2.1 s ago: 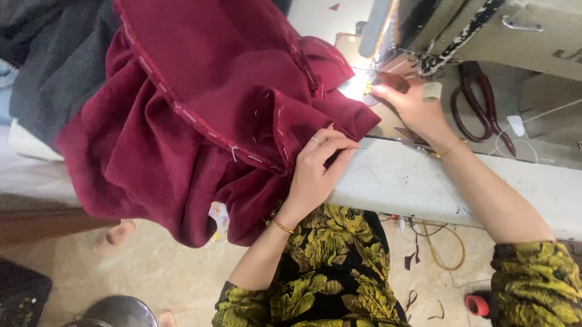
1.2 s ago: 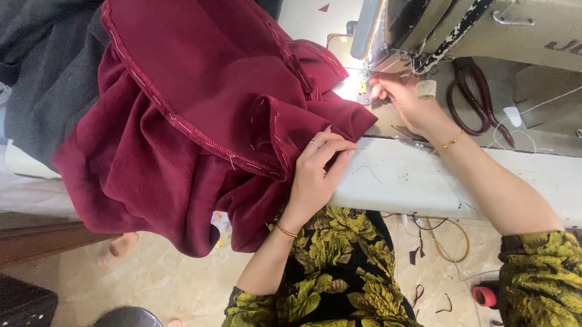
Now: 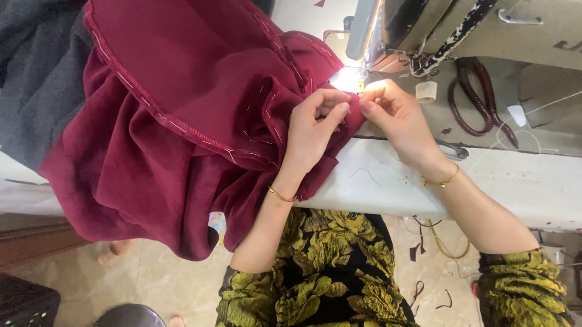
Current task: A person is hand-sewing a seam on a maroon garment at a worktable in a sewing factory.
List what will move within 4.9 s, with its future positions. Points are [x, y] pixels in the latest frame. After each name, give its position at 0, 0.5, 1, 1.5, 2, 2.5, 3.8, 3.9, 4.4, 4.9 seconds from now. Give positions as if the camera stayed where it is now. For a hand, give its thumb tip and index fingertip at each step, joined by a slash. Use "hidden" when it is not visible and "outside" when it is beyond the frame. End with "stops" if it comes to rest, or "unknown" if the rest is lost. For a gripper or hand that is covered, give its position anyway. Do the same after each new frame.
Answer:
maroon garment: [191, 118] [192, 119] [192, 119] [194, 117] [197, 115] [201, 109] stops
left hand: [345, 104]/[349, 97] [349, 108]/[354, 100] [345, 105]/[348, 110] [340, 103]/[344, 109] [338, 102]/[343, 106] [345, 101]/[347, 105] [351, 105]/[355, 100] [350, 107]/[356, 101] stops
right hand: [359, 107]/[359, 109] [355, 112]/[358, 110] [349, 115]/[357, 105] [381, 99]/[378, 91] [370, 103]/[358, 98] [362, 106]/[364, 107] [365, 101]/[363, 94] [365, 100]/[363, 94] [364, 101]/[365, 92] [361, 102]/[362, 100]

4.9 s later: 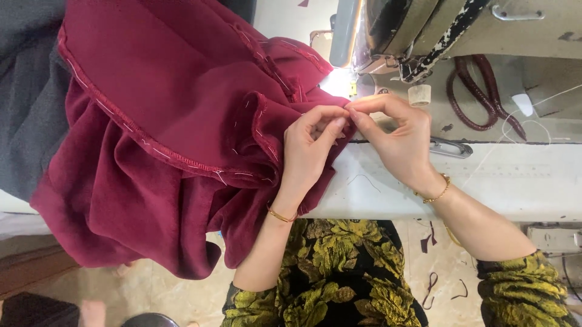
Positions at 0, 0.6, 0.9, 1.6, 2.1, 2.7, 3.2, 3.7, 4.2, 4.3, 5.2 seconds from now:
maroon garment: [180, 132] [180, 130] [180, 130] [181, 131] [181, 130] [181, 132] [181, 132] [185, 138] [190, 147] stops
left hand: [342, 120]/[347, 113] [342, 119]/[346, 113] [341, 119]/[347, 114] [342, 120]/[346, 114] [343, 118]/[347, 113] [342, 119]/[346, 114] [342, 121]/[347, 114] [346, 133]/[352, 126] [323, 208]/[327, 199] [326, 210]/[329, 201] [279, 239]/[289, 239]
right hand: [349, 112]/[350, 109] [349, 113]/[347, 110] [350, 113]/[348, 110] [350, 113]/[349, 109] [350, 112]/[348, 110] [350, 112]/[348, 110] [350, 113]/[348, 108] [397, 93]/[380, 99] [368, 111]/[371, 113] [355, 116]/[357, 114] [426, 174]/[428, 189]

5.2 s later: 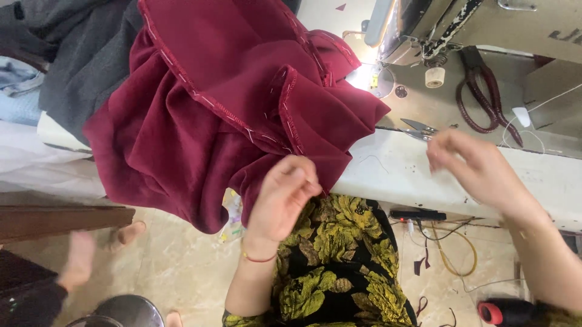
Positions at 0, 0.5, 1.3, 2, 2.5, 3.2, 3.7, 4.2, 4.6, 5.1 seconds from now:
metal thread snips: [420, 131] [420, 131] [420, 131] [420, 131] [420, 131] [436, 119] [422, 137] [398, 124] [417, 117] [433, 121]
hand needle with white thread: hidden [238, 143] [200, 153] [157, 178] hidden hidden [338, 186] [381, 209] [352, 182] [329, 165]
left hand: [303, 174]/[312, 176] [247, 156]/[250, 153] [184, 161]/[186, 161] [147, 187]/[159, 184] [118, 206]/[118, 211] [332, 170]/[324, 161] [336, 189]/[333, 188] [388, 206]/[383, 204] [355, 183]/[352, 184] [336, 163]/[335, 165]
right hand: [432, 151]/[433, 166] [414, 137]/[411, 151] [411, 96]/[410, 111] [434, 207]/[433, 226] [415, 138]/[408, 136] [439, 121]/[436, 126] [401, 151]/[406, 124] [389, 133]/[388, 109] [412, 127]/[416, 107] [411, 208]/[411, 210]

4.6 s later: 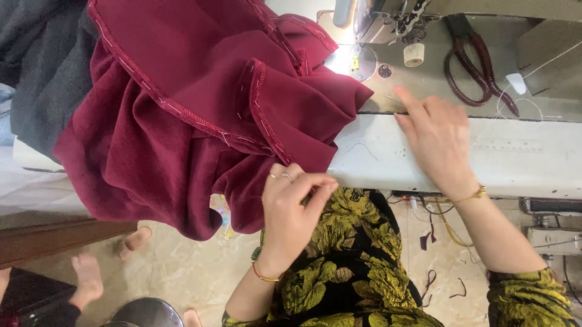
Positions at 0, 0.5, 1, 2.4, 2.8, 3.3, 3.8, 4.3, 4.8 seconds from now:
metal thread snips: [400, 102] [417, 105] stops
hand needle with white thread: [333, 183] [307, 168] [334, 171] [363, 187] [376, 191] [388, 202] [352, 177] [356, 179] [328, 163]
left hand: [337, 183]/[334, 185] [315, 164]/[313, 167] [332, 169]/[330, 172] [369, 184]/[368, 187] [377, 188]/[375, 192] [391, 198]/[385, 201] [353, 185]/[351, 187] [355, 186]/[353, 187] [322, 161]/[321, 162]
right hand: [397, 113]/[399, 90] [401, 200]/[402, 200] [344, 185]/[345, 180] [412, 122]/[404, 127] [413, 119]/[404, 122] [410, 121]/[407, 130] [364, 157]/[361, 153] [371, 146]/[380, 150] [373, 160]/[391, 163]

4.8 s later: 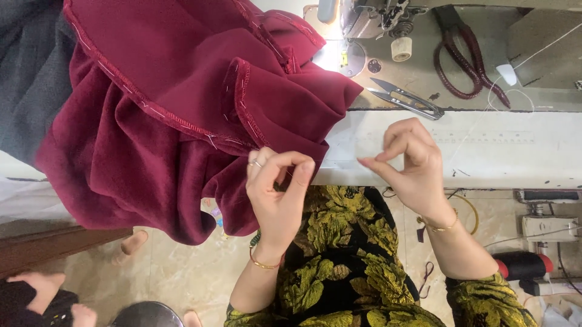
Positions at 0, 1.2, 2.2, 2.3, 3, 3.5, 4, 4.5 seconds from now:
metal thread snips: [406, 99] [406, 99] [370, 156] [367, 156] [366, 155] [387, 152] [420, 105] [420, 105]
hand needle with white thread: [318, 162] [367, 166] hidden hidden hidden hidden hidden hidden
left hand: [311, 161]/[311, 162] [367, 170]/[367, 166] [347, 157]/[352, 153] [348, 156]/[351, 153] [347, 156]/[352, 153] [351, 158]/[354, 153] [380, 268]/[375, 178] [391, 288]/[386, 203]
right hand: [365, 157]/[383, 160] [370, 168]/[399, 149] [361, 162]/[358, 158] [356, 162]/[357, 162] [359, 156]/[357, 173] [374, 156]/[377, 150] [398, 199]/[380, 179] [390, 253]/[373, 239]

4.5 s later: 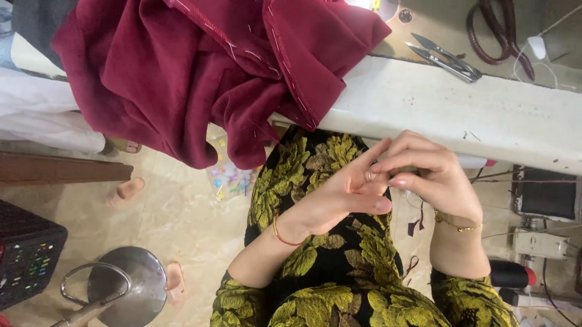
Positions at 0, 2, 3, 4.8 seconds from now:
maroon garment: [209, 64] [220, 60] [177, 46] [261, 44]
left hand: [388, 205]/[395, 138] [311, 112]/[312, 113] outside unknown
right hand: [391, 182]/[376, 169] [580, 164]/[540, 158] [377, 151]/[371, 152] [346, 180]/[342, 184]

